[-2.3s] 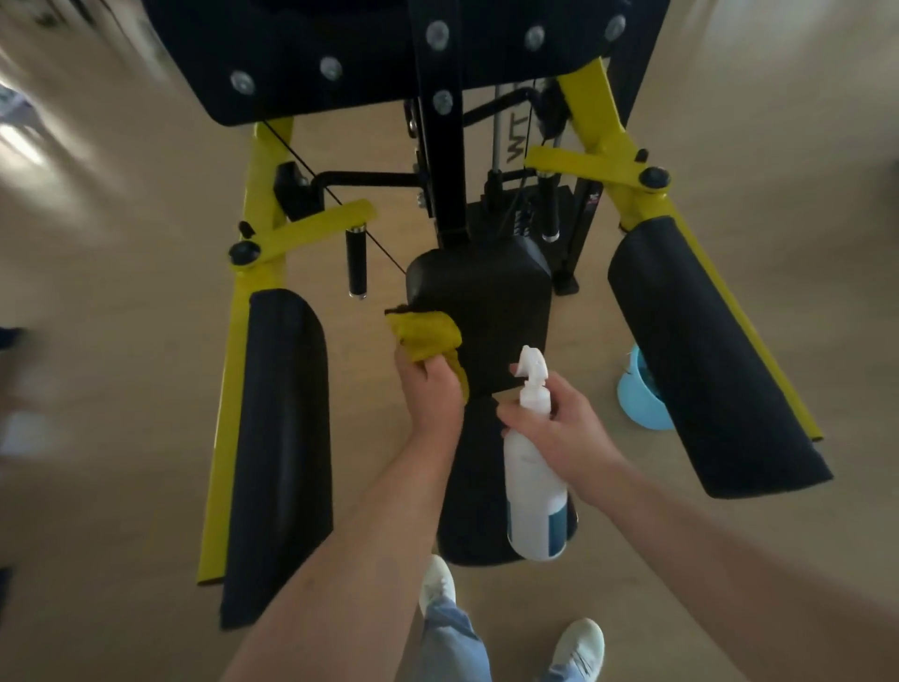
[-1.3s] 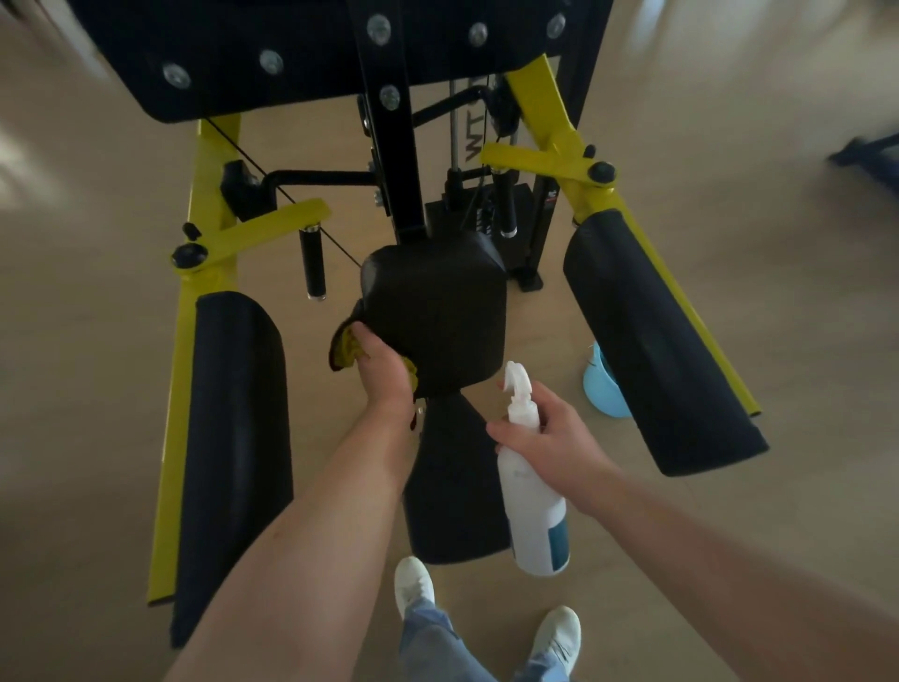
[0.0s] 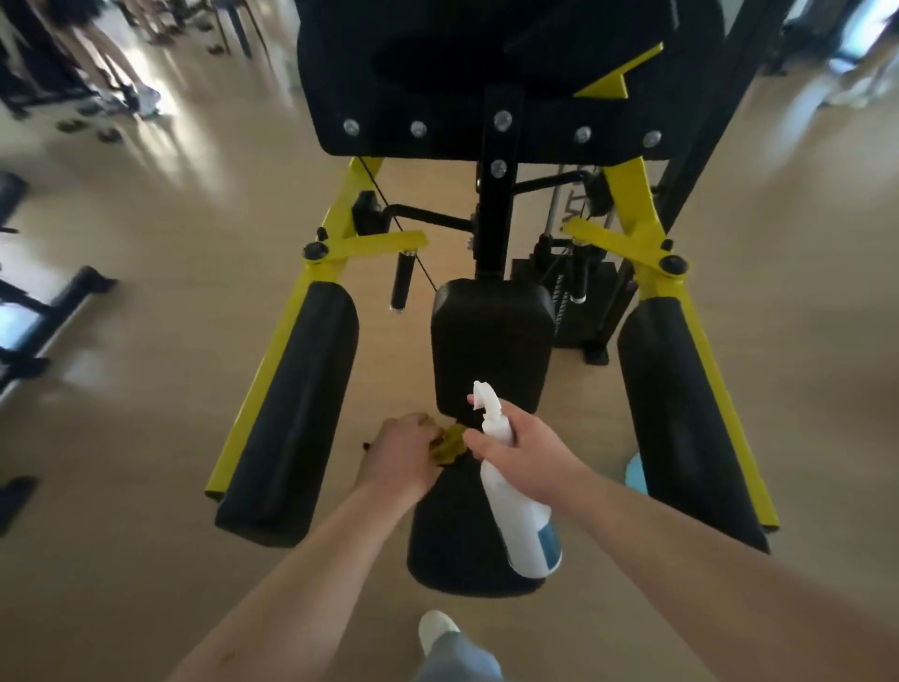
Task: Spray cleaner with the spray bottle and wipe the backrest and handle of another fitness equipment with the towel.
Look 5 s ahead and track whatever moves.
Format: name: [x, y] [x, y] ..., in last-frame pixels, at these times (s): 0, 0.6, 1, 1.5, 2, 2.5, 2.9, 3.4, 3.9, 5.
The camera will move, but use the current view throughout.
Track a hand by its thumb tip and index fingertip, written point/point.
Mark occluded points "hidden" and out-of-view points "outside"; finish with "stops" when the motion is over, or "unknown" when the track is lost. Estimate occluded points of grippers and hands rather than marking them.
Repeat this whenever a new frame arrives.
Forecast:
white spray bottle: [514, 495] [460, 450] [453, 464] [444, 484] [433, 445] [427, 429] [439, 474] [445, 521] [440, 460] [407, 413]
yellow towel: [441, 443] [393, 418] [375, 447] [345, 520] [358, 505] [355, 494] [355, 517] [350, 553] [362, 520] [325, 301]
left hand: [428, 452]/[443, 441] [409, 414]/[394, 371] [406, 442]/[337, 419] [346, 531]/[327, 506] [361, 519]/[342, 492] [357, 504]/[336, 477] [356, 527]/[332, 502] [357, 561]/[316, 549] [369, 542]/[350, 511] [352, 337]/[342, 318]
right hand: [466, 428]/[467, 394] [402, 407]/[400, 384] [382, 434]/[374, 418] [361, 482]/[361, 475] [378, 404]/[385, 408] [378, 373]/[384, 365] [373, 453]/[374, 451] [365, 517]/[360, 510] [378, 424]/[384, 427] [366, 366]/[370, 365]

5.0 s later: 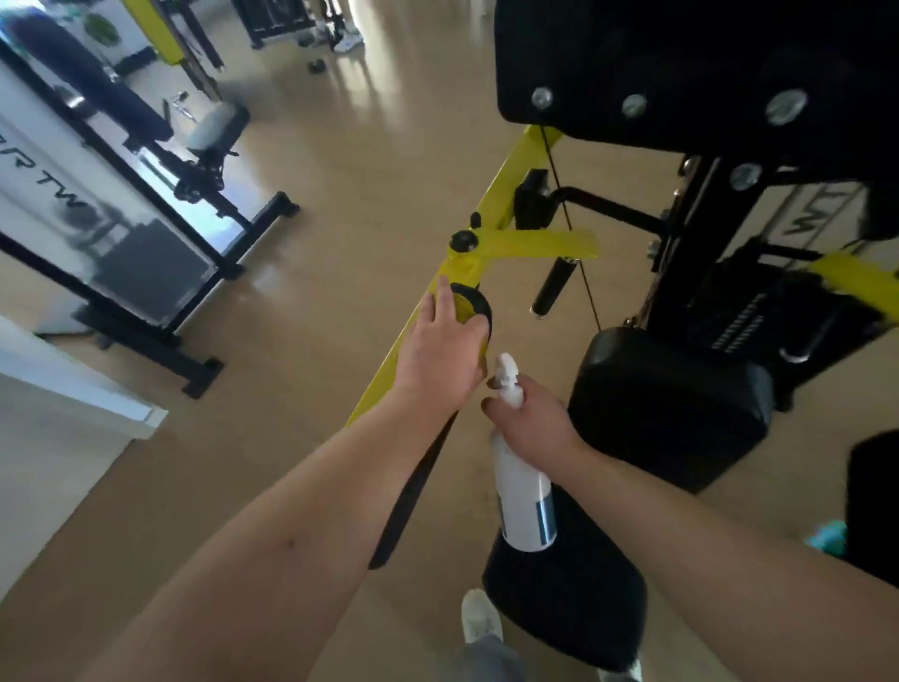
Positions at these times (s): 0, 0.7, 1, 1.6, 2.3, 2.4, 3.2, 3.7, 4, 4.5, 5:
white spray bottle: [521, 468] [509, 498] [504, 547] [525, 603] [557, 528] [553, 533] [556, 548] [564, 572] [595, 630] [566, 637] [552, 602]
yellow towel: [461, 312] [470, 326] [420, 401] [371, 506] [504, 330] [501, 337] [452, 421] [473, 324] [451, 389] [389, 536] [464, 394]
left hand: [481, 359]/[475, 334] [484, 376]/[480, 346] [440, 461]/[439, 442] [403, 559]/[407, 514] [505, 341]/[506, 303] [500, 349]/[504, 312] [465, 449]/[474, 402] [481, 382]/[480, 346] [452, 437]/[445, 408] [395, 569]/[404, 530] [463, 412]/[483, 372]
right hand: [488, 400]/[493, 396] [488, 420]/[498, 408] [468, 466]/[478, 447] [479, 520]/[485, 502] [540, 451]/[549, 422] [536, 454]/[545, 427] [542, 466]/[547, 441] [541, 489]/[547, 464] [558, 538]/[571, 534] [530, 554]/[527, 537] [518, 521]/[516, 498]

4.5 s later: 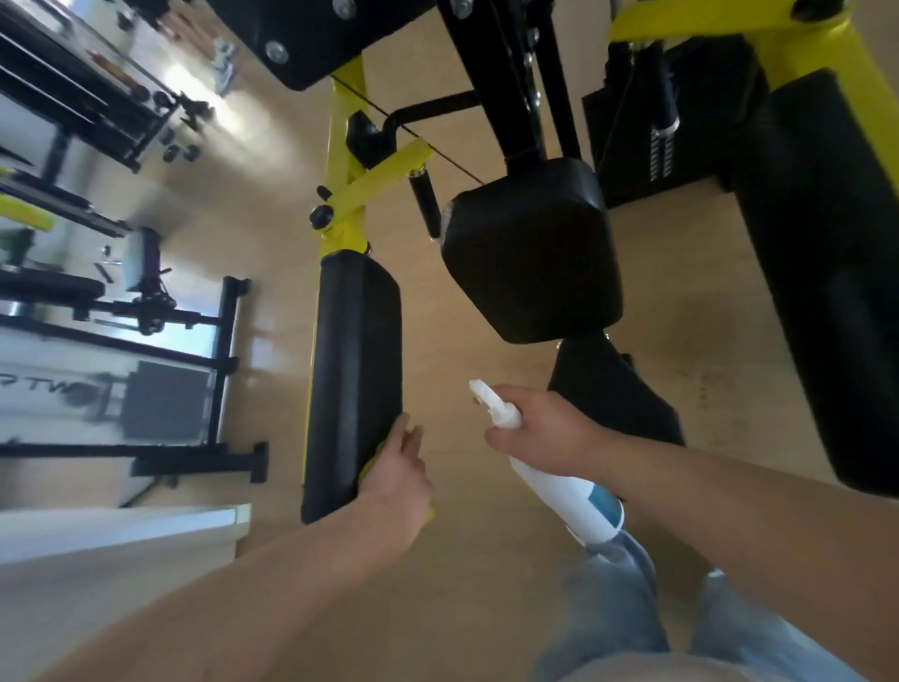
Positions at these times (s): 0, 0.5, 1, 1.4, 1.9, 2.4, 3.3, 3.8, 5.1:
white spray bottle: [553, 477] [534, 457] [510, 450] [511, 477] [512, 433] [518, 415] [610, 517] [632, 470] [767, 450]
yellow towel: [393, 485] [395, 340] [369, 362] [366, 480] [396, 335] [360, 271] [468, 511] [544, 407] [669, 317]
left hand: [408, 506]/[407, 475] [400, 355]/[403, 312] [427, 387]/[408, 369] [410, 515]/[401, 486] [408, 353]/[400, 303] [399, 293]/[392, 278] [485, 516]/[458, 496] [567, 366]/[564, 385] [661, 252]/[663, 254]
right hand: [490, 430]/[488, 420] [476, 412]/[468, 395] [453, 399]/[447, 377] [446, 435]/[441, 417] [459, 385]/[456, 368] [466, 369]/[465, 351] [529, 463]/[528, 441] [571, 399]/[567, 376] [747, 312]/[780, 311]

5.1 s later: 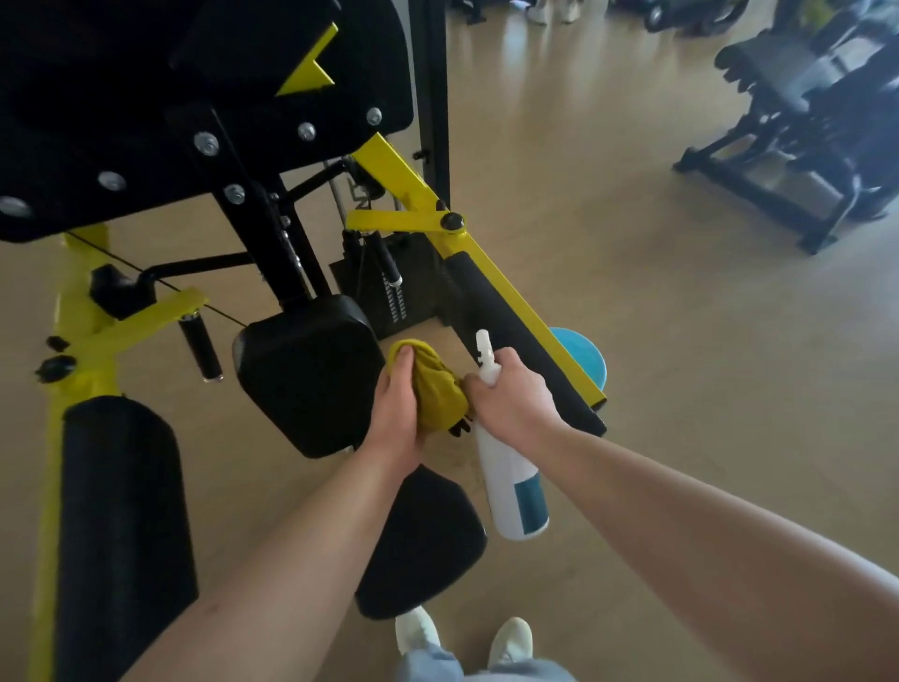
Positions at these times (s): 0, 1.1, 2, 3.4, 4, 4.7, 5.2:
white spray bottle: [506, 453] [530, 548] [494, 419] [633, 500] [633, 472] [613, 444] [562, 391]
yellow towel: [430, 387] [478, 362] [481, 292] [498, 311] [524, 349] [513, 321] [472, 260]
left hand: [412, 341]/[415, 350] [462, 310]/[492, 339] [476, 248]/[466, 249] [517, 293]/[507, 286] [556, 349]/[548, 331] [519, 305]/[462, 284] [480, 246]/[454, 230]
right hand: [468, 371]/[483, 368] [539, 444]/[542, 458] [480, 333]/[497, 338] [586, 406]/[589, 394] [583, 380]/[586, 376] [556, 363]/[562, 354] [510, 326]/[512, 328]

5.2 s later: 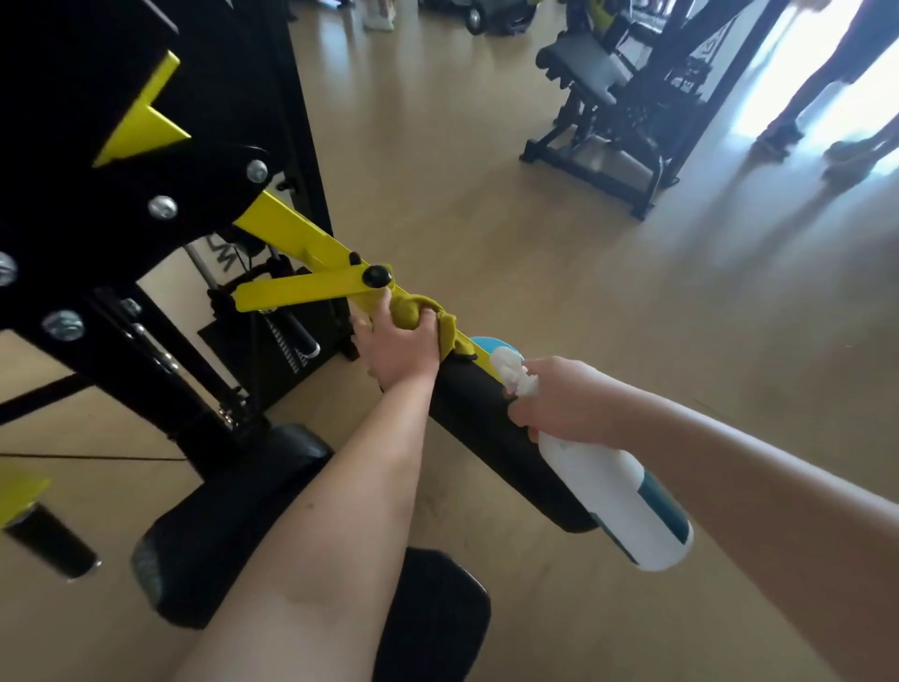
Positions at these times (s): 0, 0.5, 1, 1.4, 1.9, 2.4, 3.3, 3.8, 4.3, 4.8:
white spray bottle: [601, 475] [676, 504] [696, 501] [611, 425] [631, 453] [674, 512] [653, 489] [626, 447] [627, 452] [660, 470]
yellow towel: [419, 321] [471, 377] [524, 425] [410, 332] [420, 350] [503, 465] [463, 441] [409, 371] [463, 432] [521, 487]
left hand: [426, 304]/[386, 289] [510, 371]/[462, 345] [586, 439]/[494, 413] [442, 324]/[374, 317] [463, 358]/[393, 342] [572, 462]/[562, 456] [478, 423]/[418, 395] [446, 354]/[397, 337] [507, 424]/[445, 407] [559, 474]/[503, 453]
right hand: [516, 410]/[512, 407] [592, 449]/[583, 442] [602, 458]/[594, 450] [528, 388]/[516, 376] [543, 419]/[525, 394] [587, 470]/[557, 441] [570, 446]/[540, 402] [540, 406]/[521, 386] [557, 416]/[531, 393] [579, 434]/[559, 413]

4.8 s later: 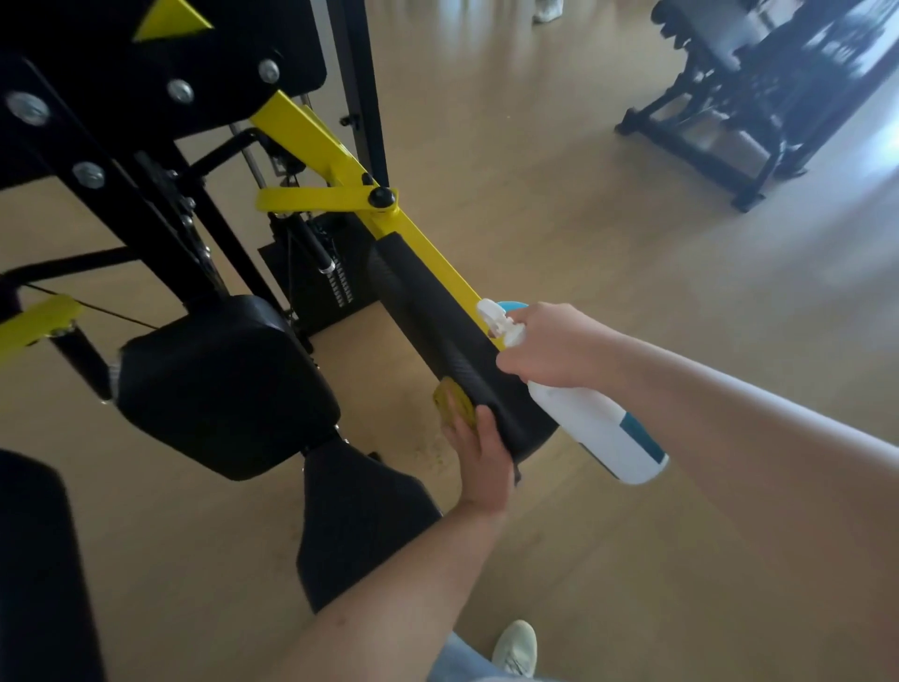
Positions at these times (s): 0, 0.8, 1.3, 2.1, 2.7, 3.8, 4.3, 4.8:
white spray bottle: [582, 408] [531, 360] [510, 365] [548, 398] [583, 413] [607, 460] [483, 396] [318, 241]
yellow towel: [454, 402] [385, 303] [371, 300] [396, 328] [455, 382] [486, 404] [285, 317] [170, 189]
left hand: [486, 393]/[451, 373] [410, 297]/[386, 284] [389, 284]/[369, 278] [408, 311]/[387, 297] [512, 402]/[500, 356] [515, 452]/[527, 431] [309, 321]/[306, 291] [144, 193]/[148, 118]
right hand: [508, 356]/[499, 336] [472, 315]/[453, 299] [458, 320]/[430, 281] [484, 352]/[452, 322] [509, 357]/[507, 350] [533, 404]/[510, 384] [381, 343]/[390, 337] [327, 236]/[313, 225]

